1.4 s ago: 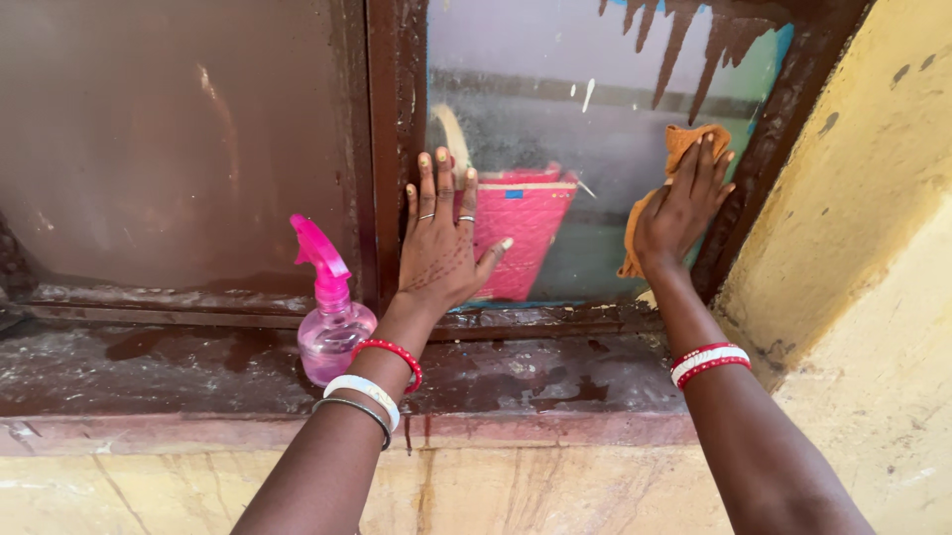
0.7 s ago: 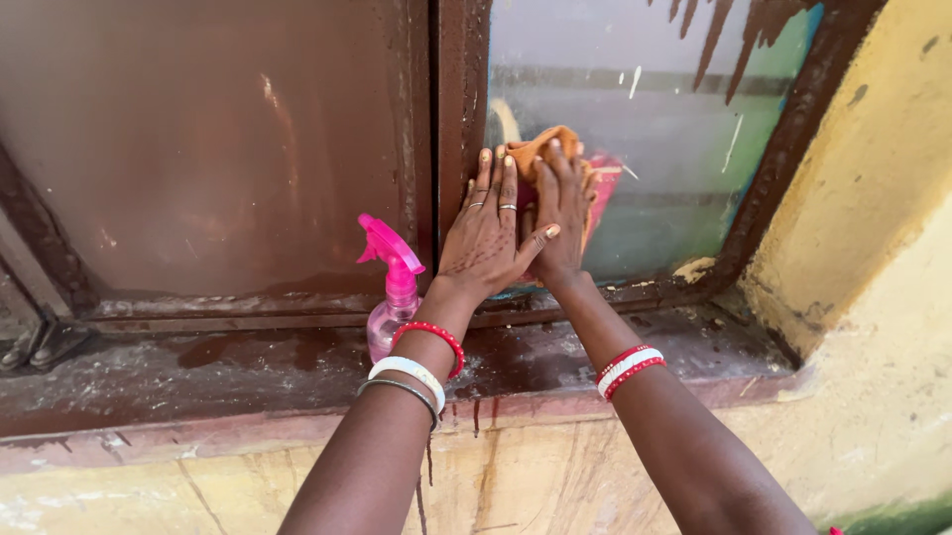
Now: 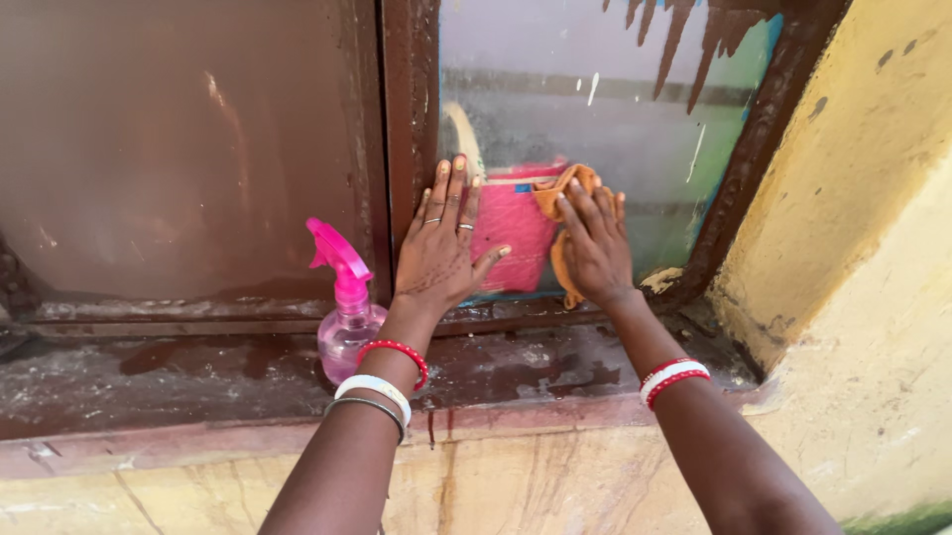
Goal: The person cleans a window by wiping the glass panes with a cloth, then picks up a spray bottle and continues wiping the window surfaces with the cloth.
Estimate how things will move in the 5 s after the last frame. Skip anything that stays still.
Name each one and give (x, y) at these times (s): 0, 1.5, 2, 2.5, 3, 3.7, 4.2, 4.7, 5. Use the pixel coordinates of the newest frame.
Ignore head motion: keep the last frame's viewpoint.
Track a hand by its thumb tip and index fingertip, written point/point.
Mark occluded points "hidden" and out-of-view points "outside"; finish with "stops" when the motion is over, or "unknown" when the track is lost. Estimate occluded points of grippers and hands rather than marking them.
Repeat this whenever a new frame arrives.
orange cloth: (568, 220) (524, 158) (540, 179) (491, 154) (527, 171) (549, 177) (514, 174) (609, 161) (559, 127)
left hand: (507, 246)/(474, 171) (552, 223)/(541, 176) (540, 229)/(541, 180) (492, 198)/(481, 148) (544, 213)/(524, 169) (561, 227)/(543, 179) (532, 213)/(515, 176) (604, 212)/(615, 165) (548, 175)/(553, 125)
right hand: (571, 235)/(562, 195) (535, 190)/(537, 138) (566, 198)/(590, 143) (592, 187)/(595, 146) (622, 177)/(649, 133) stops

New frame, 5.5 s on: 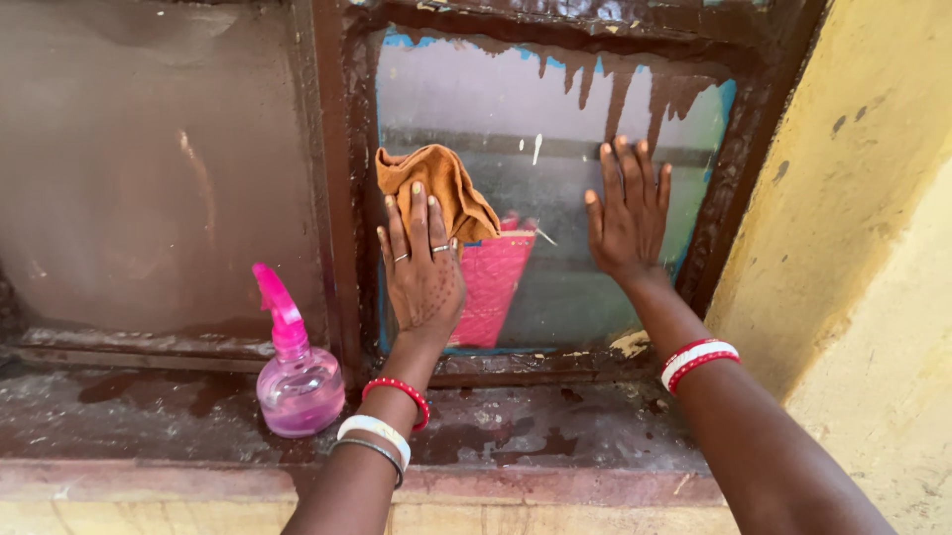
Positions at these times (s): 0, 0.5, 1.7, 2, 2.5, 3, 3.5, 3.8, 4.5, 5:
orange cloth: (434, 196) (515, 177) (425, 175) (418, 194) (440, 245) (477, 149) (495, 264) (524, 209) (572, 237) (583, 259)
left hand: (455, 241)/(429, 195) (544, 223)/(518, 177) (453, 234)/(440, 179) (451, 242)/(434, 196) (469, 290)/(454, 245) (506, 206)/(492, 152) (510, 305)/(510, 269) (533, 257)/(540, 215) (578, 273)/(587, 238) (580, 301)/(597, 258)
right hand: (594, 193)/(610, 148) (604, 192)/(622, 150) (515, 211)/(530, 162) (513, 215)/(528, 166) (515, 218)/(531, 172) (519, 244)/(537, 202) (526, 262)/(535, 220) (560, 240)/(566, 202) (614, 225)/(632, 186) (621, 257)/(633, 221)

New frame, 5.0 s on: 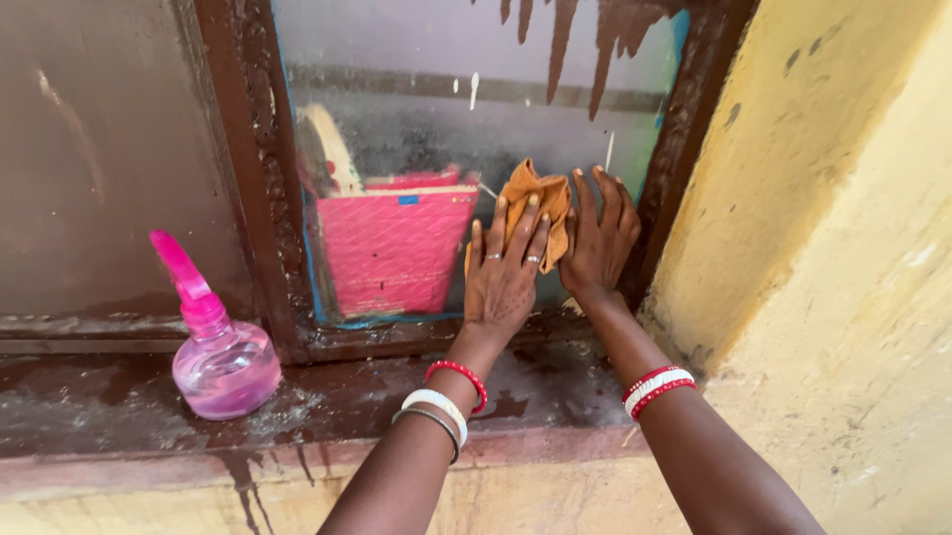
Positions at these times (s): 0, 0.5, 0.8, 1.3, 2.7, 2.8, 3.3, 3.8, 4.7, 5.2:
orange cloth: (528, 217) (563, 145) (540, 198) (553, 150) (592, 137) (590, 144) (574, 209) (608, 114) (588, 200) (603, 133)
left hand: (527, 262)/(543, 216) (557, 195)/(574, 146) (542, 239)/(553, 197) (545, 200)/(561, 147) (581, 182)/(607, 134) (579, 189)/(604, 144) (569, 245)/(589, 205) (601, 167)/(620, 116) (577, 239)/(599, 200) (596, 177)/(612, 133)
right hand: (568, 213)/(580, 175) (573, 172)/(607, 131) (582, 173)/(604, 134) (572, 185)/(601, 139) (614, 179)/(644, 134) (612, 180)/(645, 134) (625, 173)/(644, 134) (626, 173)/(663, 136) (616, 171)/(649, 141) (623, 174)/(649, 141)

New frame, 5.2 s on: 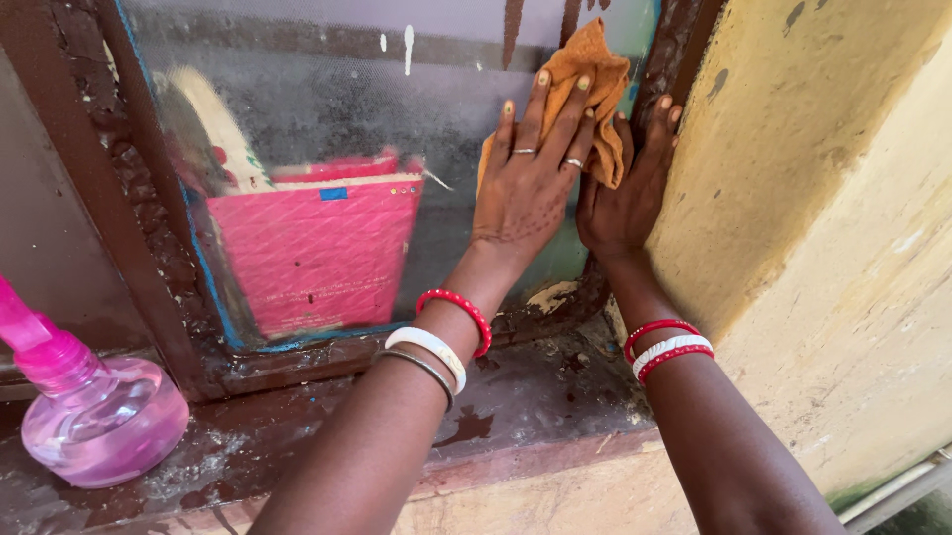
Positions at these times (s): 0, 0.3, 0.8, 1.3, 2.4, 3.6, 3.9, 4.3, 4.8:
orange cloth: (573, 104) (556, 155) (547, 159) (547, 146) (444, 160) (364, 145) (364, 151) (364, 149) (368, 77)
left hand: (565, 159)/(583, 105) (550, 204)/(567, 156) (542, 210)/(559, 159) (542, 195)/(557, 144) (457, 216)/(456, 168) (386, 206)/(375, 148) (401, 211)/(375, 162) (397, 213)/(373, 157) (395, 143)/(375, 86)
right hand: (595, 154)/(624, 113) (584, 154)/(623, 117) (592, 150)/(622, 112) (588, 157)/(622, 114) (496, 103)/(540, 46) (413, 129)/(452, 66) (415, 123)/(428, 58) (421, 121)/(429, 59) (418, 125)/(440, 60)

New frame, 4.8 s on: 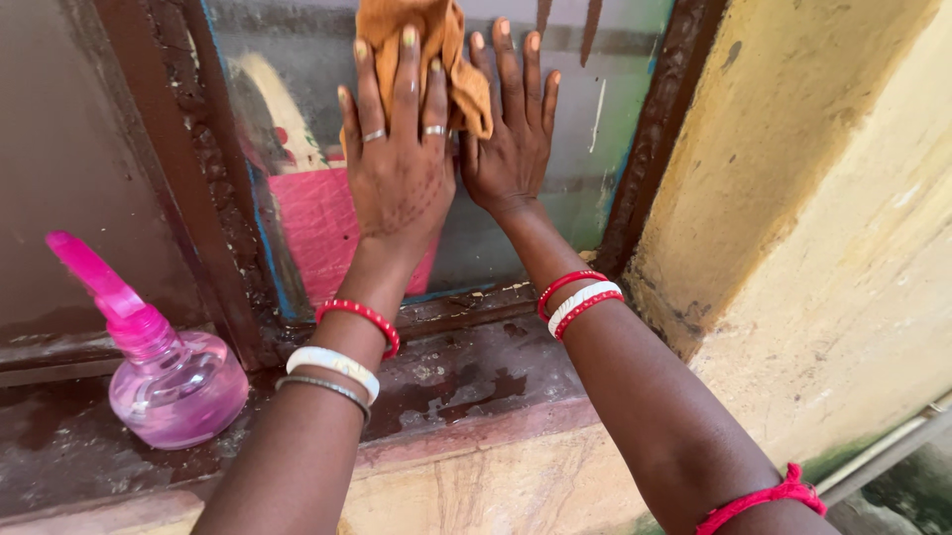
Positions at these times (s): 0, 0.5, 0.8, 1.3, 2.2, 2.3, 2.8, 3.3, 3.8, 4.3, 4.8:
orange cloth: (421, 59) (424, 141) (435, 39) (408, 60) (311, 65) (309, 67) (327, 182) (349, 64) (367, 175) (357, 118) (411, 110)
left hand: (443, 121)/(428, 68) (436, 201)/(433, 152) (462, 106)/(447, 42) (423, 127)/(417, 68) (352, 134)/(328, 74) (354, 137)/(327, 80) (366, 227)/(341, 181) (390, 133)/(369, 74) (386, 226)/(376, 183) (396, 180)/(372, 124) (438, 170)/(423, 119)
right hand: (461, 104)/(481, 42) (469, 103)/(482, 44) (468, 107)/(481, 53) (474, 106)/(484, 47) (387, 130)/(400, 57) (388, 135)/(377, 70) (392, 138)/(388, 80) (405, 133)/(402, 84) (405, 137)/(402, 78) (417, 149)/(414, 88) (480, 142)/(496, 85)

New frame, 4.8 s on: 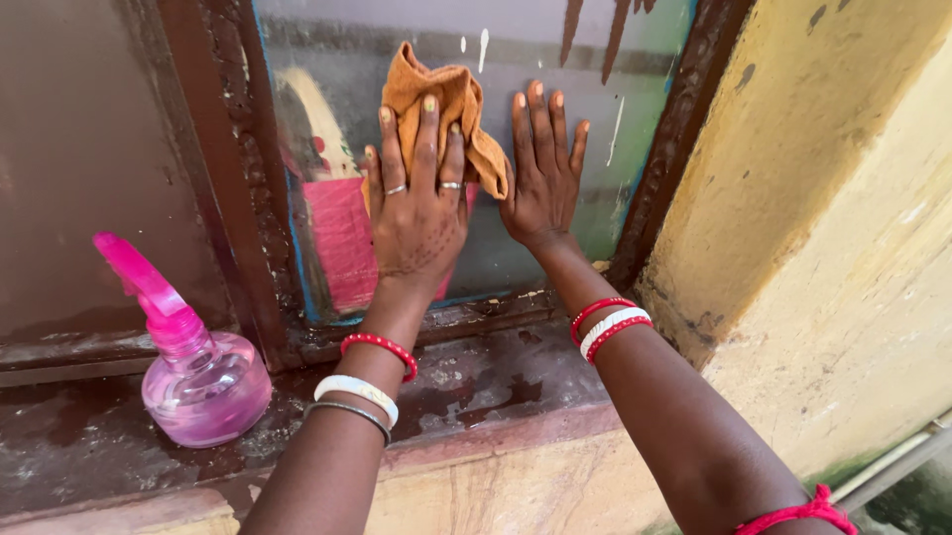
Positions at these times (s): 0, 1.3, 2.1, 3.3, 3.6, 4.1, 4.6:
orange cloth: (440, 122) (470, 169) (306, 30) (247, 178) (247, 233) (256, 194) (185, 161)
left hand: (464, 179)/(452, 130) (470, 220)/(477, 179) (343, 100)/(339, 31) (242, 283)/(233, 140) (231, 361)/(61, 205) (231, 353)/(108, 250) (237, 362)/(129, 260)
right hand: (503, 153)/(520, 99) (500, 157)/(518, 106) (380, 111)/(352, 33) (259, 195)/(262, 161) (252, 199)/(262, 184) (251, 172)/(278, 128) (186, 216)/(219, 139)

